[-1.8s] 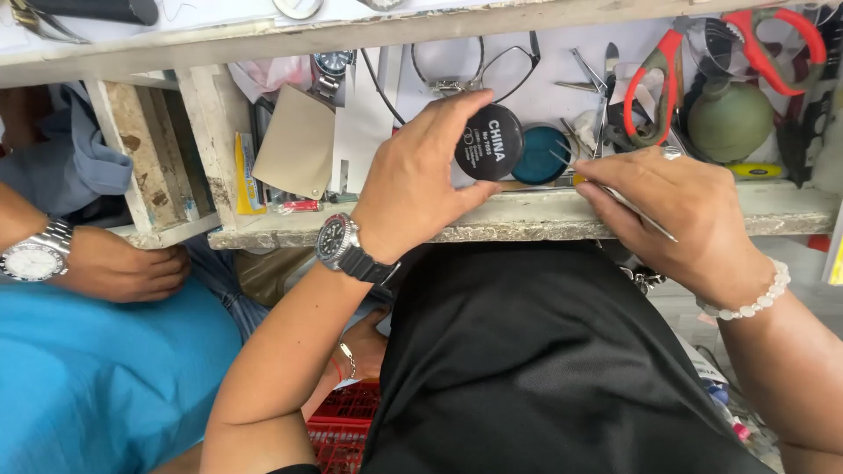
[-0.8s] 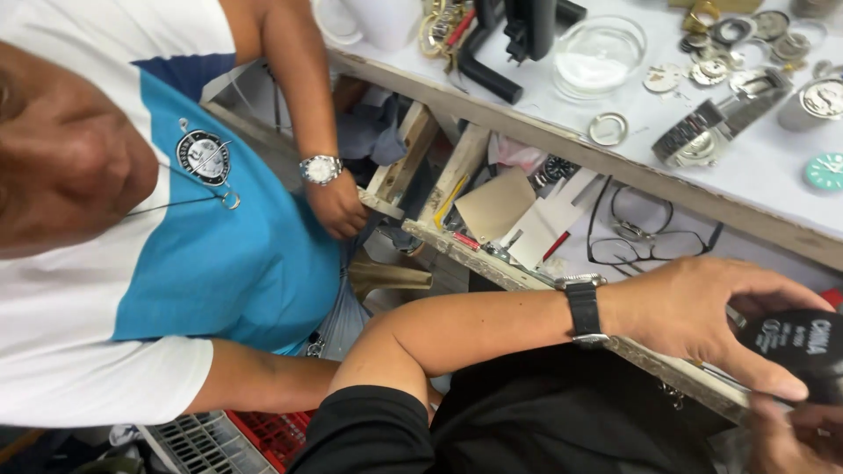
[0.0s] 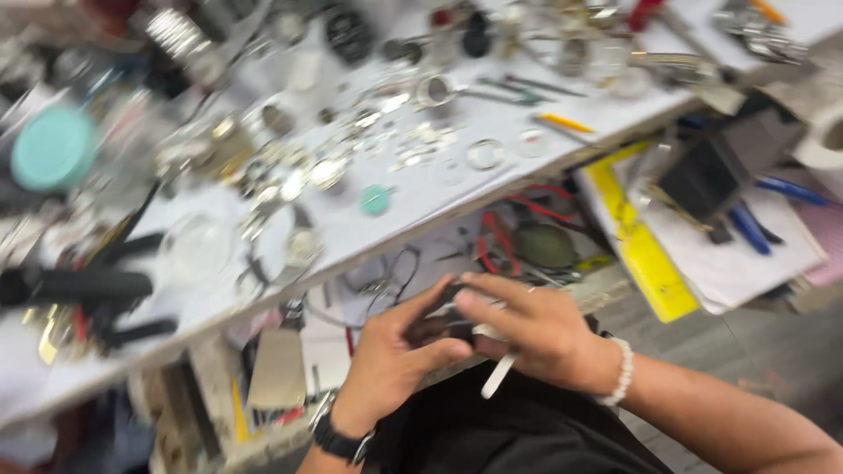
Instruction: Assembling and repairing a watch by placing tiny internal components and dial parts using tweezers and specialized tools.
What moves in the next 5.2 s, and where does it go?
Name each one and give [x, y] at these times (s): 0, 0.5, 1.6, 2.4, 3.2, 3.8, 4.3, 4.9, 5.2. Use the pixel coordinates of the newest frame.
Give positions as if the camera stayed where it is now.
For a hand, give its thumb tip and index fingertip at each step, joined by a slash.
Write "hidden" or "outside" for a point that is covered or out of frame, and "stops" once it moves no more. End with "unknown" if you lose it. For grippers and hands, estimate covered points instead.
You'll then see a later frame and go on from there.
black round lid marked CHINA: [445, 305] [484, 315] [479, 327] [472, 313] [484, 319] [447, 287] [428, 292] [369, 303] [370, 305]
black round tin base with blue sponge: [460, 323] [466, 325] [464, 334] [456, 330] [465, 326] [449, 312] [436, 301] stops
long steel tweezers: [501, 371] [510, 348] [500, 359] [493, 364] [497, 347] [580, 254] [556, 257] [517, 279] [497, 284]
left hand: [465, 351]/[452, 280] [453, 342]/[446, 283] [456, 363]/[448, 288] [444, 334]/[443, 278] [460, 355]/[453, 283] [454, 314]/[454, 259] [452, 322]/[436, 263] [386, 327]/[389, 263] [383, 332]/[397, 268]
right hand: [474, 344]/[464, 296] [480, 355]/[480, 287] [486, 361]/[474, 299] [484, 338]/[472, 293] [483, 367]/[473, 282] [564, 241]/[535, 235] [520, 259]/[523, 249] [488, 287]/[494, 270] [470, 289]/[476, 277]

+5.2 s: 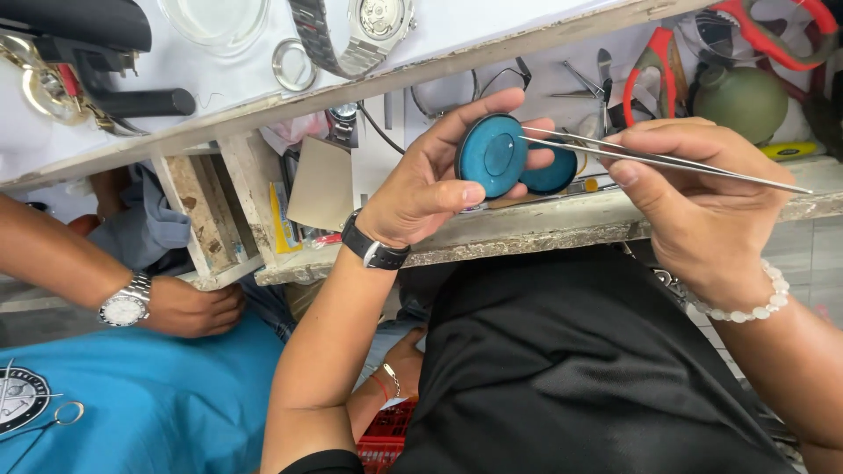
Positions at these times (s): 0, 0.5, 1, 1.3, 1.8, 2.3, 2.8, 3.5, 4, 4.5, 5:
black round lid marked CHINA: [493, 155] [491, 155] [565, 167] [568, 173] [518, 189] stops
long steel tweezers: [665, 161] [671, 164] outside [797, 118] [725, 97] [713, 154] [701, 182] [650, 133] [559, 156] [553, 150] [558, 141]
thin black gasket ring: [499, 154] [502, 158] [652, 118] [643, 112] [633, 105] [568, 159] hidden hidden [478, 173] [480, 173] [485, 174]
round steel watch case back with glass window: [295, 65] [295, 65] [295, 65] [295, 65] [295, 65] [300, 77] [425, 172] [460, 173] [480, 169] [483, 169] [489, 172]
left hand: [482, 194]/[516, 99] [485, 194]/[512, 98] [526, 188]/[587, 137] [538, 162]/[598, 137] [392, 149]/[317, 114] [331, 102]/[272, 59] [438, 214]/[405, 155] [445, 201]/[448, 198] [457, 199]/[460, 170] [441, 195]/[442, 135] [444, 189]/[457, 134]
right hand: [615, 158]/[632, 142] [620, 158]/[633, 151] [799, 127]/[819, 123] [802, 123]/[810, 106] [767, 116]/[759, 101] [686, 148]/[704, 140] [665, 173]/[700, 163] [594, 161]/[572, 148] [500, 183]/[502, 192] [496, 179]/[504, 185] [505, 174]/[510, 180]

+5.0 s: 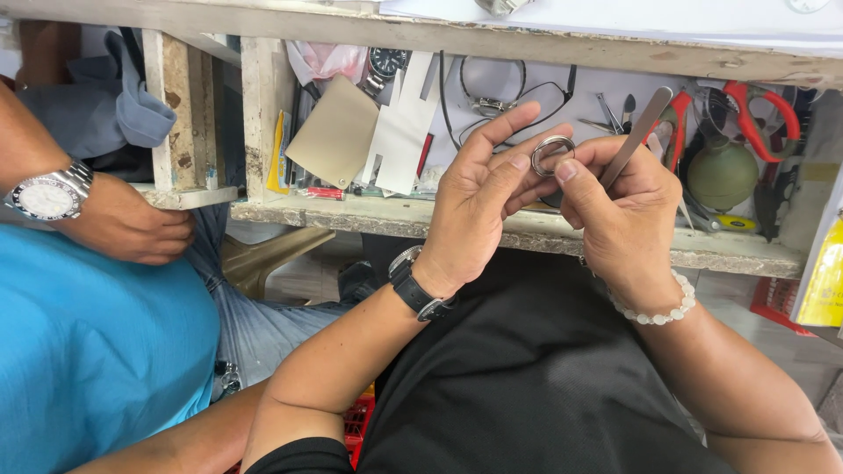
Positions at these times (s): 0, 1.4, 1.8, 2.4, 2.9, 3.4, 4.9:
long steel tweezers: [630, 145] [621, 161] [623, 160] [602, 169] [625, 153] [658, 131] hidden
round steel watch case back with glass window: [553, 157] [546, 147] [544, 166] [543, 201] [549, 180] [572, 154] [454, 143]
left hand: [523, 155]/[536, 112] [526, 149]/[532, 102] [528, 165]/[548, 135] [536, 191]/[559, 136] [538, 168]/[553, 112] [572, 171]/[589, 120] [451, 159]/[459, 110]
right hand: [566, 163]/[569, 170] [565, 163]/[568, 176] [572, 163]/[575, 173] [564, 190]/[570, 200] [570, 174]/[576, 161] [593, 159]/[613, 144] [756, 128]/[773, 167]

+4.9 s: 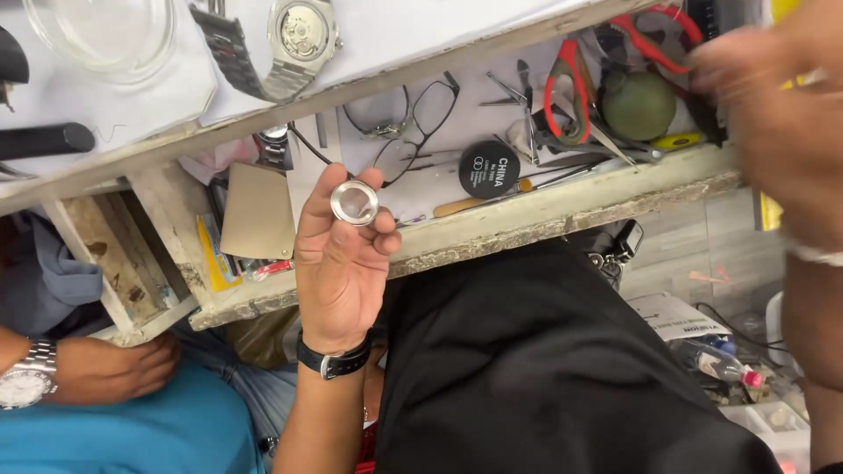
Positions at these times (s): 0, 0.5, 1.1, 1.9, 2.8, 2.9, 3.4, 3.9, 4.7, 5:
round steel watch case back with glass window: [353, 203] [353, 222] [402, 226] [452, 213] [479, 218] [478, 216] [483, 211] [483, 206] [466, 197] [429, 185]
small white tissue wad: [522, 140] [515, 159] [506, 188] [518, 189] [488, 208] [485, 208] [484, 204] [483, 197] [473, 210] [486, 185]
left hand: [347, 228]/[341, 174] [346, 247]/[338, 193] [390, 247]/[395, 192] [451, 239]/[442, 183] [482, 245]/[469, 192] [481, 242]/[467, 190] [483, 233]/[470, 187] [480, 230]/[467, 183] [466, 217]/[452, 173] [432, 209]/[405, 154]
right hand: [641, 71]/[674, 102] [531, 147]/[526, 140] [516, 184]/[517, 168] [534, 186]/[522, 170] [495, 200]/[499, 201] [493, 197]/[496, 202] [490, 196]/[500, 208] [488, 189]/[497, 203] [481, 201]/[489, 212] [493, 180]/[498, 178]

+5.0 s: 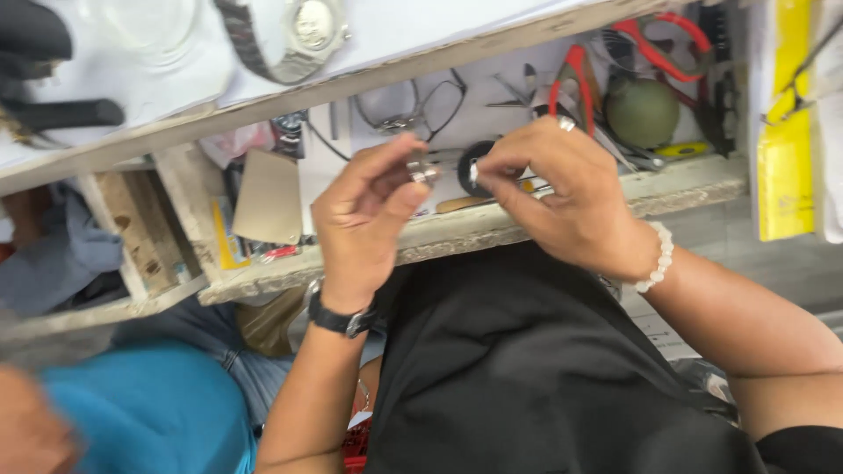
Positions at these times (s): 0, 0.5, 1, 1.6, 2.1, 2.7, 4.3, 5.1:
round steel watch case back with glass window: [421, 171] [435, 191] [419, 192] [450, 197] [446, 185] [449, 203] [385, 221] [391, 179]
green rubber air blower: [641, 112] [629, 107] [641, 129] [573, 131] [452, 149] [418, 206] [643, 119] [643, 119]
left hand: [423, 194]/[401, 141] [400, 199]/[442, 153] [386, 201]/[421, 150] [421, 202]/[459, 156] [423, 189]/[450, 148] [420, 181]/[446, 185] [375, 244]/[375, 198] [372, 198]/[386, 150]
right hand: [482, 169]/[486, 167] [600, 125]/[616, 57] [612, 113]/[639, 63] [662, 81]/[626, 75] [468, 73]/[471, 95] [440, 182]/[412, 139] unknown

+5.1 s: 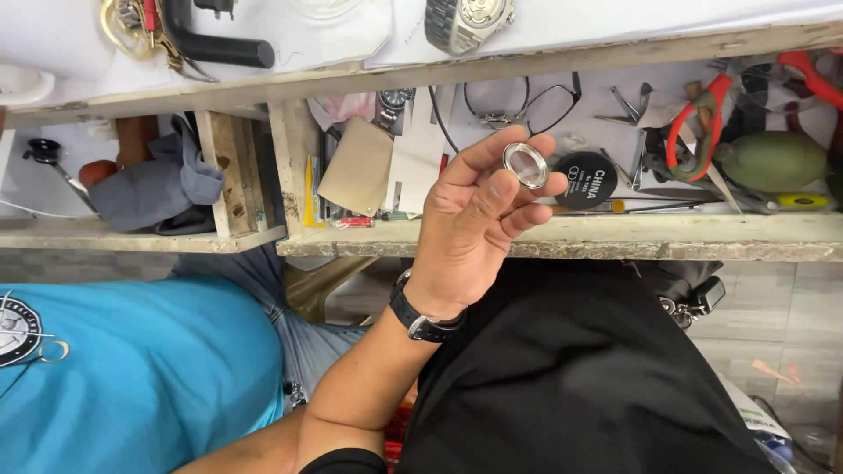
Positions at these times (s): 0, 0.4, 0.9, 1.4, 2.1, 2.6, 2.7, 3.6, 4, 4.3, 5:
round steel watch case back with glass window: [526, 165] [530, 161] [560, 175] [577, 178] [584, 193] [562, 186] [558, 185] [525, 174] [534, 173] [540, 179] [553, 170]
small teal cleaning putty: hidden hidden [611, 159] [591, 167] [580, 183] hidden hidden hidden [626, 155] [571, 159] hidden
left hand: [507, 179]/[522, 135] [499, 165]/[533, 135] [541, 180]/[555, 144] [563, 187]/[572, 149] [586, 217]/[571, 178] [590, 219]/[604, 214] [591, 221]/[609, 222] [498, 183]/[530, 142] [511, 174]/[539, 148] [514, 169]/[542, 158] [538, 175]/[546, 148]

